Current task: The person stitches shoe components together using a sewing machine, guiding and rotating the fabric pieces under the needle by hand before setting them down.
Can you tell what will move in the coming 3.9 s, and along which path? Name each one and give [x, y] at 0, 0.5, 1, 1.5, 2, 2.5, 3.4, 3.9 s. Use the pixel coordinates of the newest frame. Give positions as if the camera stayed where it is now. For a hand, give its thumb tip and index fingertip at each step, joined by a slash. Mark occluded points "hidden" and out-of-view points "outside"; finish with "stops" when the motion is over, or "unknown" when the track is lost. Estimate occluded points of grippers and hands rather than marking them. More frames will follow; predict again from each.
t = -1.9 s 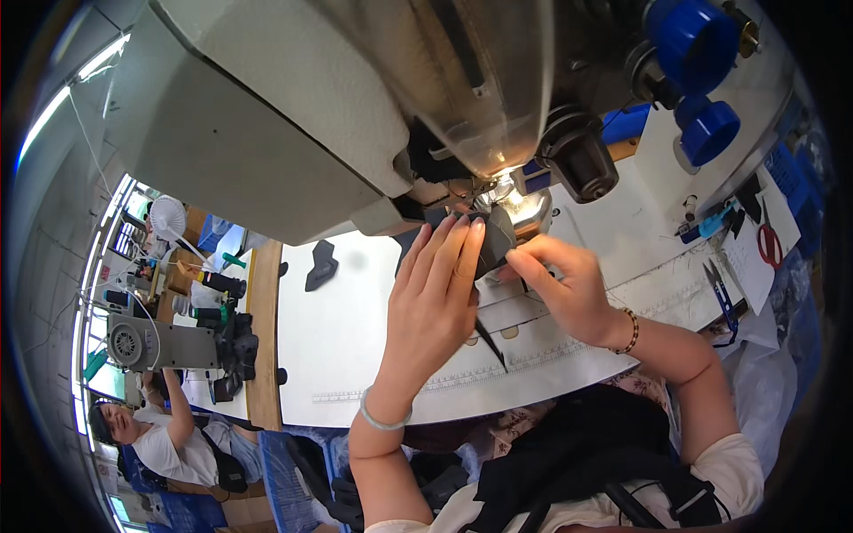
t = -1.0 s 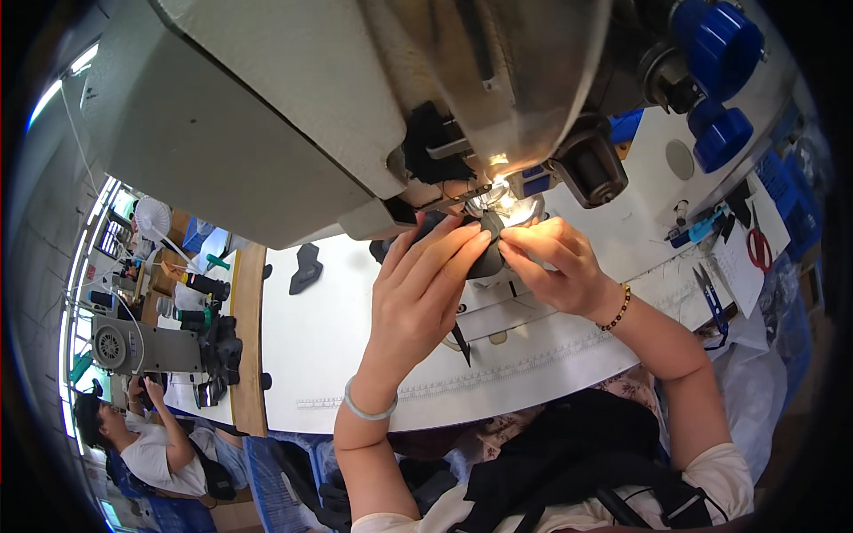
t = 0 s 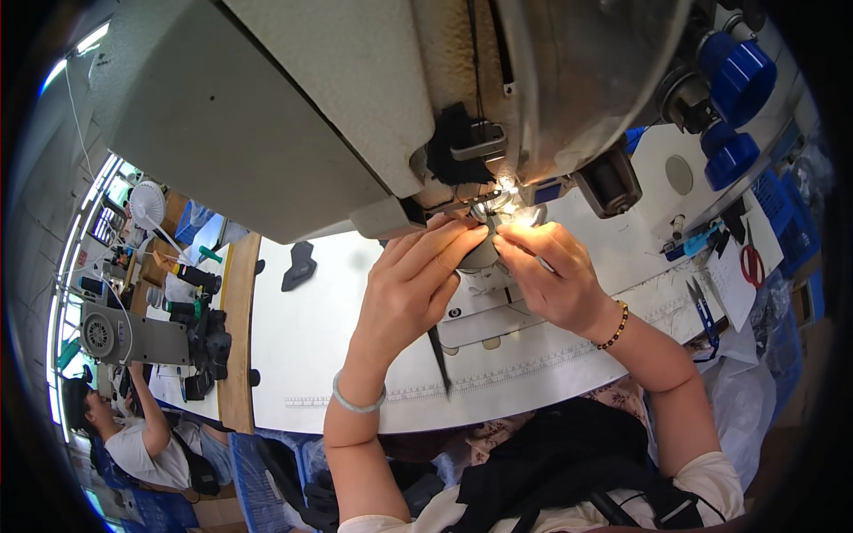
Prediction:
left hand: [441, 274]/[473, 235] [450, 265]/[476, 231] [448, 271]/[476, 237] [447, 263]/[476, 231] [439, 272]/[467, 238] [439, 259]/[466, 226] [447, 265]/[474, 232] [418, 273]/[453, 224]

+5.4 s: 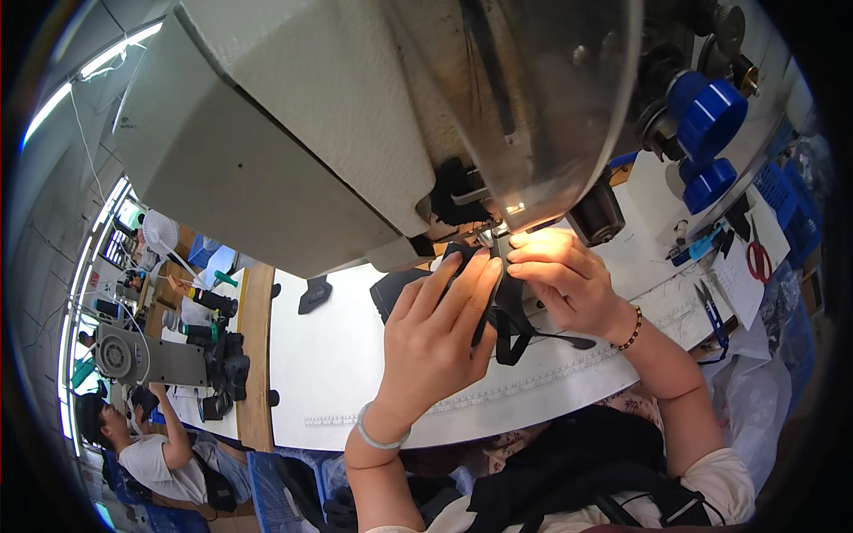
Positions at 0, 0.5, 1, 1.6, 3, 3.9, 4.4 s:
large black shoe upper: [500, 290] [500, 292] [501, 307] [497, 312] [498, 307] [503, 319] [503, 312]
left hand: [480, 324]/[490, 271] [473, 320]/[481, 269] [481, 319]/[501, 290] [473, 307]/[490, 274] [449, 346]/[481, 290] [444, 331]/[499, 310] [448, 318]/[493, 291]
right hand: [526, 278]/[514, 271] [514, 284]/[499, 287] [514, 287]/[497, 282] [509, 297]/[498, 295] [519, 321]/[503, 292] [526, 340]/[543, 312] [518, 325]/[540, 302]

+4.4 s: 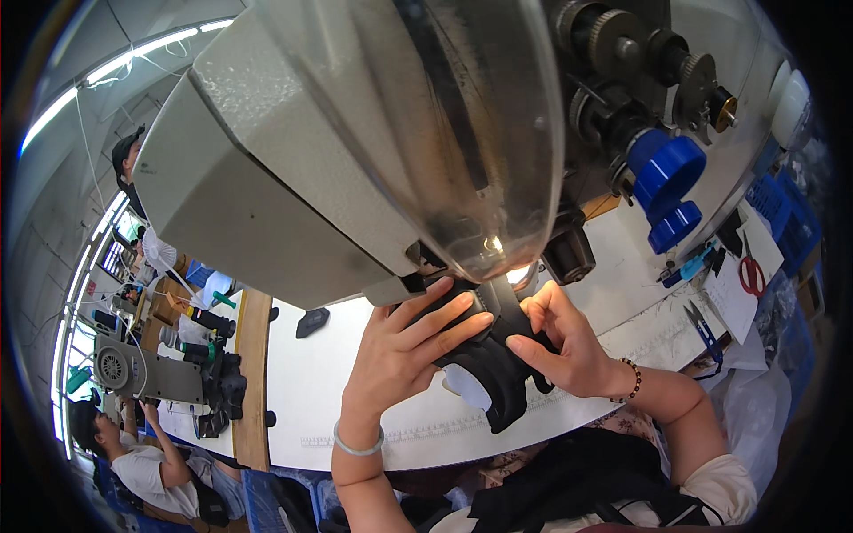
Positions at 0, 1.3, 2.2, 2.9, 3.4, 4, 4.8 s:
large black shoe upper: [496, 336] [503, 317] [489, 310] [488, 315] [485, 333] [483, 325] [488, 317]
left hand: [443, 342]/[486, 316] [422, 321]/[470, 287] [424, 315]/[476, 277] [422, 308]/[475, 278] [422, 312]/[469, 285] [428, 320]/[465, 282] [437, 324]/[469, 280]
right hand: [511, 348]/[532, 326] [533, 263]/[545, 267] [531, 325]/[515, 287] [528, 331]/[500, 301] [517, 338]/[493, 310] [511, 333]/[488, 304] [520, 334]/[496, 302]

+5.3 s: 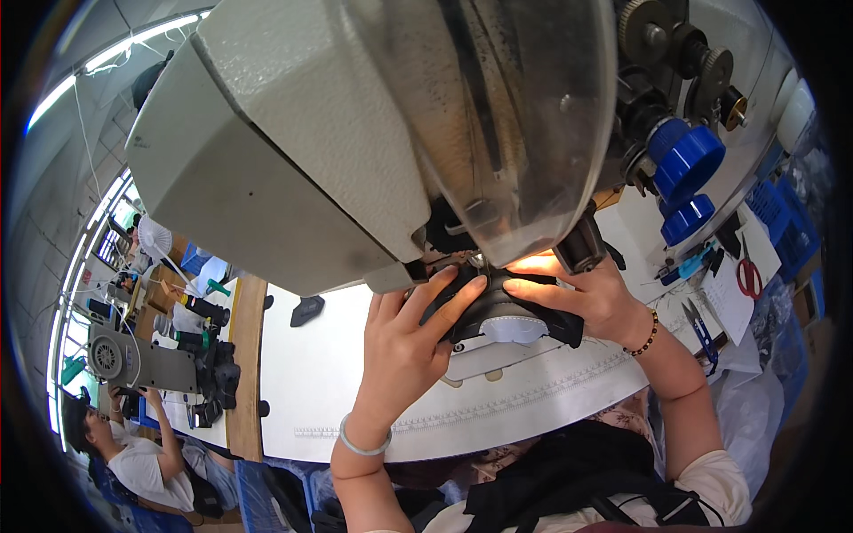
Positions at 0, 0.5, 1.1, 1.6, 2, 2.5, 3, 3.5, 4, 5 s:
large black shoe upper: [504, 301] [506, 302] [494, 297] [495, 300] [485, 286] [488, 284] [472, 295] [480, 295] [484, 304] [467, 290]
left hand: [436, 332]/[480, 281] [452, 333]/[489, 280] [439, 317]/[465, 281] [452, 328]/[477, 290] [445, 308]/[465, 279] [459, 311]/[466, 276] [441, 327]/[462, 282] [449, 334]/[474, 284] [437, 324]/[476, 281] [483, 337]/[510, 293]
right hand: [536, 307]/[511, 291] [537, 303]/[518, 290] [545, 309]/[521, 285] [538, 317]/[515, 294] [525, 298]/[511, 285] [532, 287]/[523, 279] [547, 273]/[530, 270] [548, 261]/[533, 258] [548, 255]/[532, 250] [529, 212]/[530, 232]

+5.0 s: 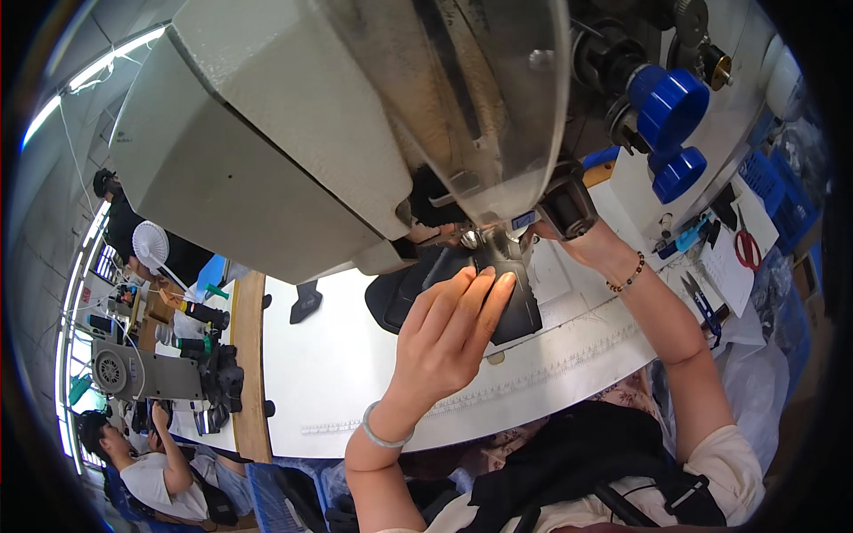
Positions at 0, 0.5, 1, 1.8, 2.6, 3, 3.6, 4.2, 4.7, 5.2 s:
large black shoe upper: [460, 273] [452, 278] [445, 281] [435, 285] [437, 268] [435, 262] [431, 260] [428, 259] hidden hidden
left hand: [480, 320]/[504, 274] [497, 309]/[506, 275] [493, 298]/[504, 270] [490, 297]/[494, 263] [510, 281]/[492, 262] [491, 282]/[485, 264] [477, 282]/[476, 268] [459, 286]/[470, 260] [466, 274]/[469, 256] [486, 275]/[464, 253]
right hand: [518, 190]/[520, 211] [519, 193]/[514, 211] [517, 192]/[513, 212] [518, 190]/[519, 202] [524, 196]/[515, 197] [527, 222]/[525, 223] [539, 218]/[542, 261] [545, 211]/[531, 200] [543, 208]/[534, 204] [539, 207]/[528, 205]

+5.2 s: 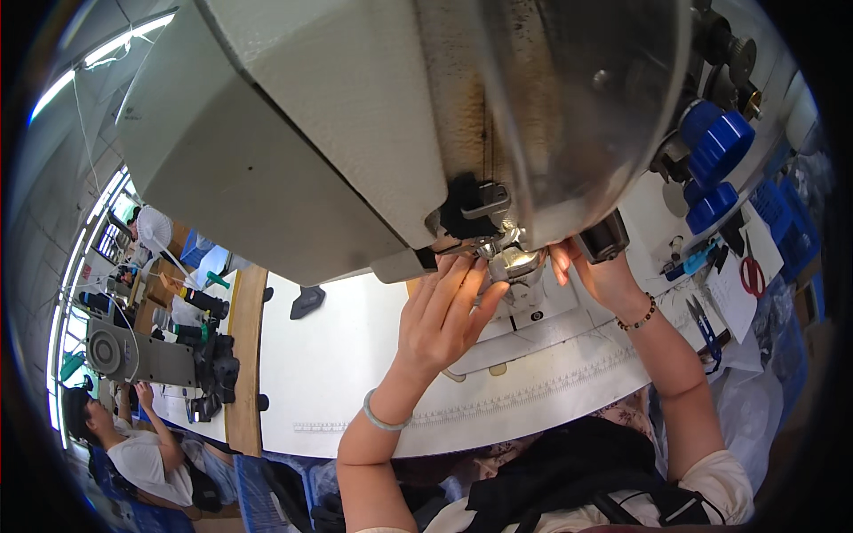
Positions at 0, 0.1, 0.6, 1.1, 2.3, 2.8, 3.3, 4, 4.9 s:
large black shoe upper: hidden hidden [582, 217] [608, 264] [572, 265] [608, 252] [624, 241] [624, 240] [631, 239]
small black shoe panel: [308, 301] [308, 301] [308, 301] [308, 301] [305, 294] [502, 355] [525, 324] [522, 323] [517, 313]
left hand: [498, 285]/[478, 261] [499, 285]/[480, 263] [470, 281]/[474, 265] [567, 299]/[569, 313] [321, 292]/[306, 292] [476, 299]/[490, 311] [445, 316]/[463, 303] [473, 325]/[498, 280] [474, 319]/[492, 274]
right hand: [556, 221]/[545, 218] [556, 223]/[546, 220] [575, 183]/[555, 202] [543, 398]/[543, 390] [570, 289]/[531, 265] [567, 298]/[529, 268] [568, 284]/[508, 271] [568, 290]/[531, 269] [565, 283]/[537, 266]

